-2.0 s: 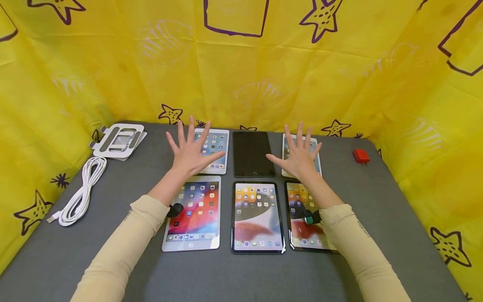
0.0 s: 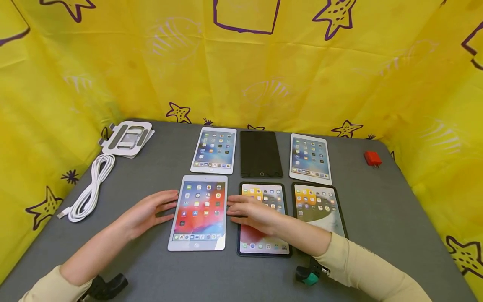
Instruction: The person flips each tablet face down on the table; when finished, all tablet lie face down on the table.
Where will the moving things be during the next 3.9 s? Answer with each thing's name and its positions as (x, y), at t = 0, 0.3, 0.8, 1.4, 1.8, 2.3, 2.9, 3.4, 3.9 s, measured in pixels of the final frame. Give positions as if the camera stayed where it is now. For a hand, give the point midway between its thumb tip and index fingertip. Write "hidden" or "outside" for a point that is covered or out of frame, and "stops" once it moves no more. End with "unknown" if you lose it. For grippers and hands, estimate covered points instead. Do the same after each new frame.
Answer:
white-front gold tablet with red wallpaper: (200, 212) (200, 212) (195, 208) (199, 204) (203, 203) (205, 203) (215, 201) (222, 200) (210, 208)
left hand: (173, 194) (174, 193) (172, 187) (185, 183) (195, 186) (199, 187) (216, 240) (225, 244) (227, 249)
right hand: (225, 205) (225, 206) (222, 207) (214, 207) (213, 182) (202, 158) (213, 160) (223, 163) (227, 174)

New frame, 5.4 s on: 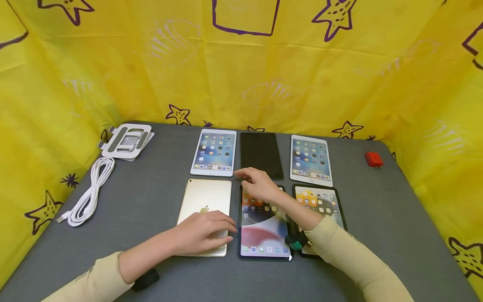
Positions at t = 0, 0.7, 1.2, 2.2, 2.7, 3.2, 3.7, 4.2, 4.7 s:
black-front silver tablet: (265, 221) (265, 221) (265, 221) (254, 214) (257, 213) (263, 212) (271, 212) (280, 214) (271, 218)
left hand: (231, 238) (237, 200) (233, 199) (234, 192) (247, 187) (255, 186) (263, 189) (275, 198) (269, 216)
right hand: (236, 179) (278, 189) (286, 203) (267, 206) (253, 200) (256, 197) (265, 197) (283, 198) (287, 208)

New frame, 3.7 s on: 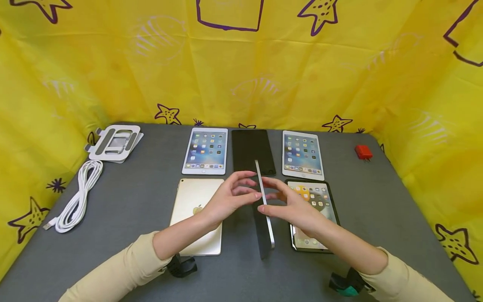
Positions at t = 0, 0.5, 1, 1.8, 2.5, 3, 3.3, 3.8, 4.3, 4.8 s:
black-front silver tablet: (263, 208) (272, 210) (263, 214) (252, 216) stops
left hand: (254, 185) (267, 194) (262, 212) (251, 210) (246, 197) (239, 200) (237, 198) (238, 199) (261, 205) (288, 207)
right hand: (257, 193) (275, 194) (279, 204) (275, 214) (275, 215) (275, 210) (275, 209) (276, 208) (298, 200) (331, 199)

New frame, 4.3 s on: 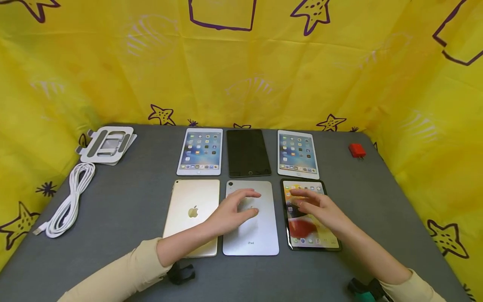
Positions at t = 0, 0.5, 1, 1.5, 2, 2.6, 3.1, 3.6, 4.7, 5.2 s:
black-front grey tablet: (310, 214) (310, 214) (311, 214) (311, 214) (305, 211) (298, 209) (301, 209) (303, 208) (315, 206) (316, 214)
left hand: (257, 204) (284, 207) (286, 205) (285, 204) (285, 201) (291, 190) (297, 186) (298, 188) (340, 247) (319, 249)
right hand: (293, 199) (326, 198) (330, 202) (330, 203) (319, 205) (299, 206) (300, 177) (293, 166) (315, 168) (324, 180)

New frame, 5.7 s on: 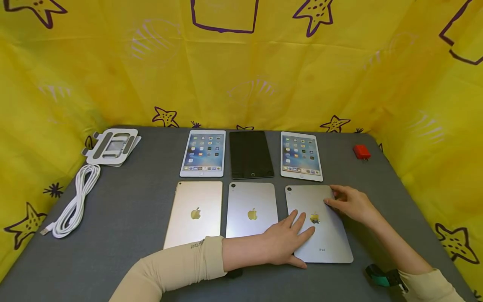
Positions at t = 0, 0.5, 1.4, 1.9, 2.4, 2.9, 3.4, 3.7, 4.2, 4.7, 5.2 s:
white-front gold tablet with blue wallpaper: (300, 155) (300, 155) (300, 155) (300, 155) (300, 155) (300, 154) (295, 148) (294, 147) (300, 146) stops
left hand: (309, 250) (307, 251) (300, 242) (281, 183) (275, 166) (278, 164) (288, 153) (295, 152) (302, 149) (305, 149) (306, 154)
right hand: (327, 195) (325, 195) (313, 179) (302, 168) (309, 168) (310, 167) (300, 165) (298, 164) (306, 141) (301, 133) (306, 133)

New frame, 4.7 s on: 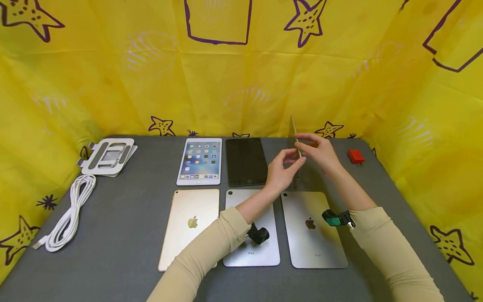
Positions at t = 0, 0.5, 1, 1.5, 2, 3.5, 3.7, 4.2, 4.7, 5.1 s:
white-front gold tablet with blue wallpaper: (295, 150) (298, 151) (302, 152) (307, 153) (302, 157) (297, 164) stops
left hand: (299, 155) (300, 159) (300, 173) (297, 176) (290, 177) (286, 180) (286, 180) (256, 163) (235, 166) (230, 167)
right hand: (295, 139) (300, 138) (311, 140) (320, 144) (321, 153) (315, 168) (314, 167) (288, 162) (264, 170) (263, 172)

